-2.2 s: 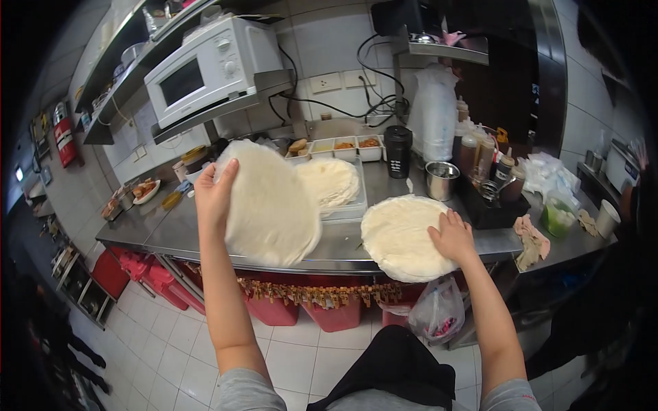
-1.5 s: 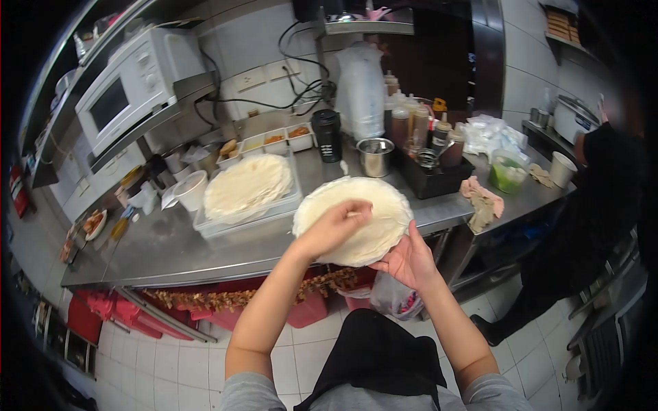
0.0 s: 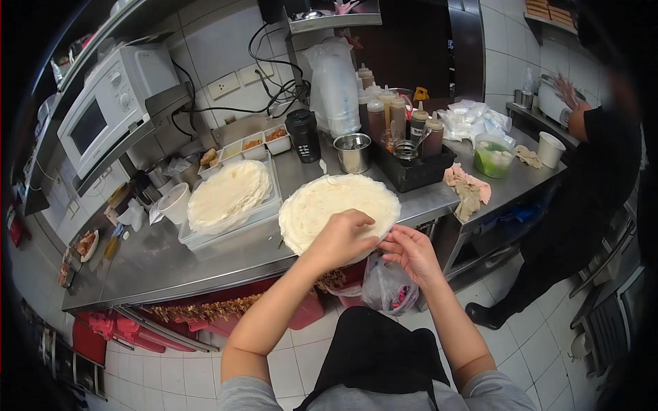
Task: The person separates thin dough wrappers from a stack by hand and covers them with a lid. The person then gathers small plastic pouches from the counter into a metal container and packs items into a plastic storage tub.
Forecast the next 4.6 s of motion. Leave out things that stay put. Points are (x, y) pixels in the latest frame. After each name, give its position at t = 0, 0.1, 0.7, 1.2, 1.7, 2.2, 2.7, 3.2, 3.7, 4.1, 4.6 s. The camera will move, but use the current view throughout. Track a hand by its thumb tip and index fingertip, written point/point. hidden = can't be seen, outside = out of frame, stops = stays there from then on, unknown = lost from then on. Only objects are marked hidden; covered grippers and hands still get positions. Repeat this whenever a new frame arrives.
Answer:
stack of thin dough wrappers: (337, 213) (337, 213) (337, 214) (338, 222) (340, 219) (310, 220) (317, 219) (352, 219) (347, 232) (348, 212) (345, 224)
single thin dough wrapper: (337, 209) (337, 209) (339, 208) (346, 203) (327, 193) (349, 189) (346, 203) (323, 214) (318, 231) (310, 207) (306, 227)
left hand: (370, 238)/(369, 220) (375, 244)/(372, 226) (371, 228)/(367, 225) (339, 204)/(336, 202) (329, 207)/(312, 187) (364, 190)/(339, 149) (368, 202)/(359, 205) (317, 192)/(310, 199) (349, 183)/(337, 187) (309, 165)/(300, 170) (322, 166)/(318, 173)
right hand: (396, 232)/(387, 228) (391, 231)/(384, 233) (384, 232)/(381, 239) (387, 222)/(385, 222) (343, 203)/(345, 201) (363, 208)/(361, 195) (369, 210)/(366, 206) (367, 218)/(360, 211) (363, 201)/(362, 193) (369, 178)/(370, 175) (355, 173)/(349, 171)

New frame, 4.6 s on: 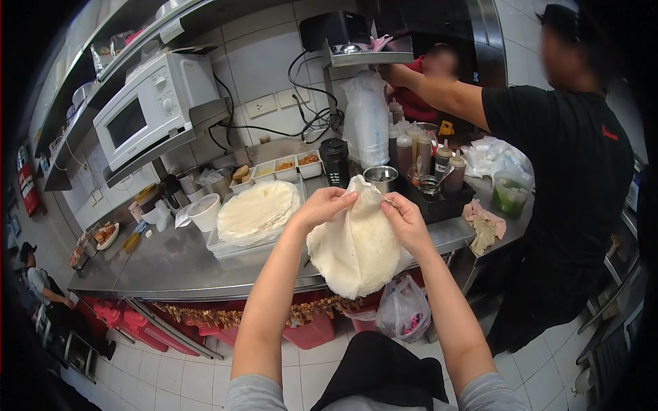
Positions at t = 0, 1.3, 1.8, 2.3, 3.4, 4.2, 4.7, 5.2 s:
stack of thin dough wrappers: (370, 249) (394, 249) (389, 250) (392, 250) (371, 245) (383, 246) (386, 240) (381, 241)
single thin dough wrapper: (333, 249) (345, 240) (347, 231) (349, 235) (342, 231) (346, 225) (347, 215) (343, 231)
left hand: (354, 194)/(348, 200) (356, 190)/(350, 194) (343, 185)/(334, 191) (362, 194)/(356, 196) (370, 176)/(361, 176) (365, 180)/(359, 183) (346, 174)/(337, 181) (364, 185)/(359, 192)
right hand: (383, 203)/(378, 201) (382, 198)/(387, 184) (397, 183)/(401, 186) (386, 190)/(387, 181) (376, 183)/(381, 179) (380, 184)/(379, 178) (398, 173)/(396, 174) (389, 180)/(393, 182)

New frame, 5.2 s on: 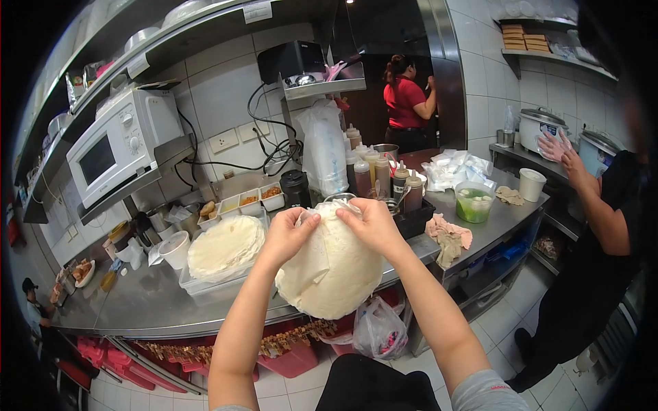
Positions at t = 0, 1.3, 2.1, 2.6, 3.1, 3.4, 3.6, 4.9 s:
stack of thin dough wrappers: (344, 267) (330, 270) (335, 273) (335, 273) (335, 273) (337, 271) (338, 270) (268, 171)
single thin dough wrapper: (303, 262) (201, 266) (252, 288) (213, 241) (224, 240) stops
left hand: (319, 216)/(315, 223) (188, 226)/(189, 238) (220, 261)/(223, 257) (192, 240)/(195, 237) (210, 256)/(213, 252) (290, 272)/(290, 259) (300, 277)/(297, 265) (213, 160)/(223, 145)
right hand: (342, 210)/(347, 210) (354, 218)/(366, 205) (272, 237)/(276, 236) (238, 227)/(235, 227) (268, 261)/(265, 248) (331, 281)/(328, 256) (362, 308)/(350, 272) (405, 286)/(406, 278)

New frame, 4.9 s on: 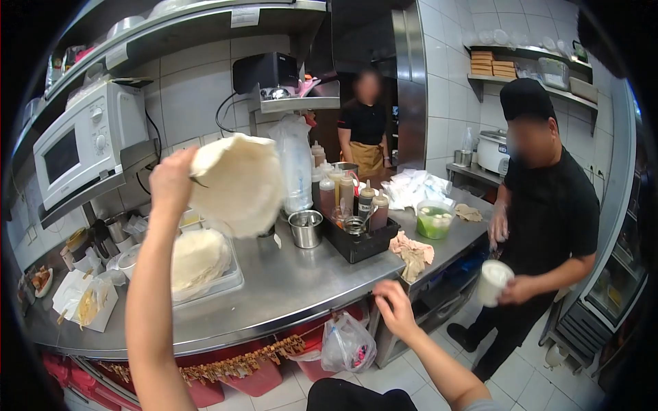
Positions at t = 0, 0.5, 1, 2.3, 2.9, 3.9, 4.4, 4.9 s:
stack of thin dough wrappers: (236, 185) (198, 262) (199, 267) stops
stack of clear plastic lids: (125, 27) (125, 27) (125, 27) (125, 27) (125, 27) (125, 27) (124, 18) (122, 10)
small white dough scrap: (278, 240) (278, 240) (278, 240) (278, 240) (288, 271) hidden hidden hidden
left hand: (186, 170)/(198, 154) (208, 300)/(200, 279) outside (305, 321)/(308, 326) (261, 377)/(247, 378) unknown
right hand: (378, 301)/(377, 293) (369, 399)/(370, 397) (385, 407)/(386, 397) (285, 278)/(271, 274) (301, 279)/(292, 272) unknown

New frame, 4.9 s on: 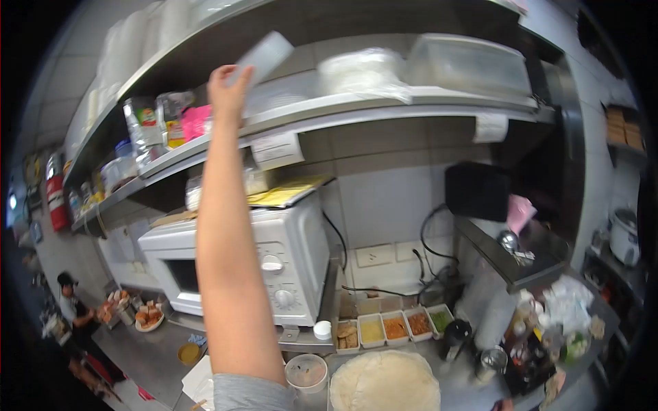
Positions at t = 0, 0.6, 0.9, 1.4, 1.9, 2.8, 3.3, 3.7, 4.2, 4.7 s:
stack of clear plastic lids: (259, 60) (398, 259) (449, 351) outside outside outside outside (473, 389) (416, 380) (380, 365)
left hand: (251, 68)/(234, 69) (255, 104)/(234, 80) (343, 205)/(317, 169) outside outside/(450, 410) outside (400, 389)/(404, 385) (403, 409)/(402, 369) (395, 400)/(388, 370) (367, 381)/(350, 354)
right hand: (496, 406)/(496, 406) outside outside (520, 388)/(501, 378) (488, 403)/(483, 399) (480, 404)/(475, 399) (506, 402)/(504, 392) (482, 393)/(477, 383) (446, 405)/(437, 403) (562, 392)/(557, 377)

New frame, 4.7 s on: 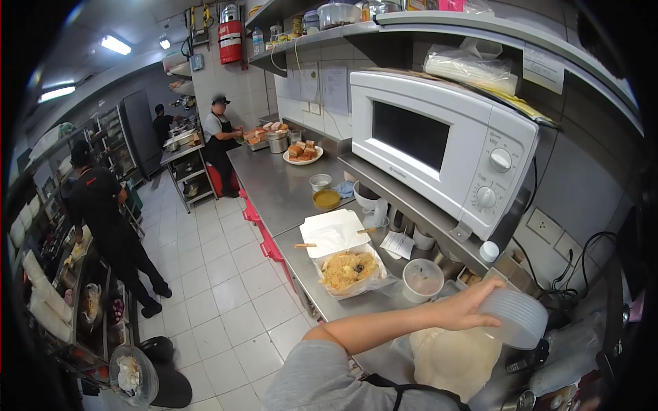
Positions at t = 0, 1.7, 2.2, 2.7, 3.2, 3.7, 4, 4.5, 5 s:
clear round plastic lid: hidden (440, 356) outside outside hidden hidden hidden hidden outside

